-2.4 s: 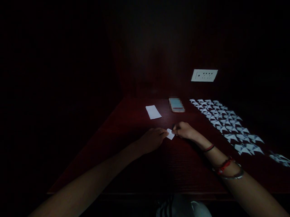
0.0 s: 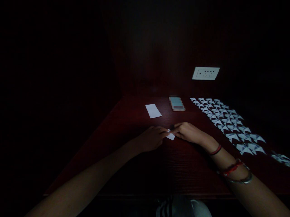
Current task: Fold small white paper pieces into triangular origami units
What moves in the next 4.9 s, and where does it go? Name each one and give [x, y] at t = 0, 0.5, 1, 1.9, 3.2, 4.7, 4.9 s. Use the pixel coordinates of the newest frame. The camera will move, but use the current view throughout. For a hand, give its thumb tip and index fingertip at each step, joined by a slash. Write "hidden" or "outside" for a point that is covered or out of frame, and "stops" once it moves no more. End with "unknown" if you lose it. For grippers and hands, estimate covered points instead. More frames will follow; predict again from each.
left hand: [163, 140]/[172, 133] [161, 143]/[171, 136] [162, 140]/[170, 135] [161, 140]/[169, 134] [157, 141]/[168, 137] [155, 141]/[167, 140] [156, 140]/[167, 139]
right hand: [175, 134]/[171, 136] [175, 135]/[169, 136] [178, 137]/[175, 141] [175, 136]/[171, 136] [174, 137]/[171, 136] [174, 140]/[171, 135] [173, 136]/[171, 137]

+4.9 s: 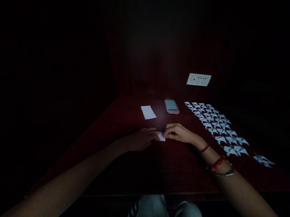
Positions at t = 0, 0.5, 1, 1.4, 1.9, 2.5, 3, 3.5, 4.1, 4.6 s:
left hand: [150, 141]/[161, 140] [151, 141]/[163, 137] [154, 139]/[165, 136] [154, 139]/[165, 137] [149, 137]/[162, 136] [146, 136]/[162, 135] [149, 136]/[160, 136] [153, 138]/[162, 135] [149, 140]/[163, 138] [150, 142]/[162, 137]
right hand: [167, 137]/[165, 138] [167, 133]/[167, 135] [167, 132]/[166, 134] [167, 132]/[166, 133] [167, 132]/[164, 133] [169, 136]/[162, 137] [169, 132]/[162, 132] [169, 135]/[163, 137] [165, 133]/[163, 128] [165, 135]/[163, 133]

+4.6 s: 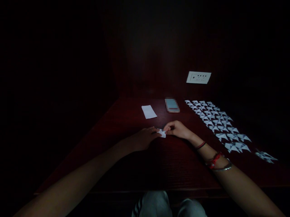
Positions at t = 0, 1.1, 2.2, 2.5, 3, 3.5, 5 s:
right hand: [166, 133]/[164, 132] [168, 136]/[163, 138] [169, 135]/[162, 135] [169, 135]/[163, 136] [171, 133]/[163, 133] [170, 136]/[166, 138] [163, 130]/[163, 131]

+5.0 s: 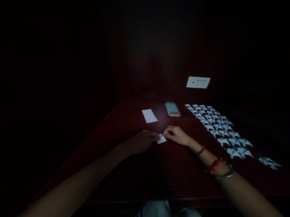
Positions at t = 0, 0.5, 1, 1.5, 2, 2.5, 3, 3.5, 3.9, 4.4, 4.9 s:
right hand: [164, 135]/[165, 136] [163, 134]/[164, 135] [164, 135]/[162, 136] [168, 140]/[161, 140] [169, 140]/[163, 142] [169, 140]/[162, 140] [168, 138]/[165, 138] [169, 135]/[169, 136] [167, 134]/[162, 133] [165, 137]/[163, 135] [165, 138]/[162, 135]

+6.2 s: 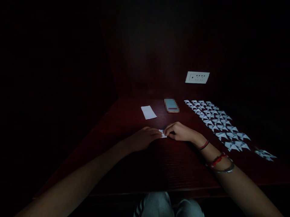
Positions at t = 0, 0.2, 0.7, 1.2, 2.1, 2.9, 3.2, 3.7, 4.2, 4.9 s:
right hand: [170, 135]/[165, 139] [170, 135]/[166, 138] [170, 134]/[166, 137] [169, 135]/[168, 137] [164, 133]/[165, 132] [167, 132]/[166, 129] [165, 134]/[164, 133] stops

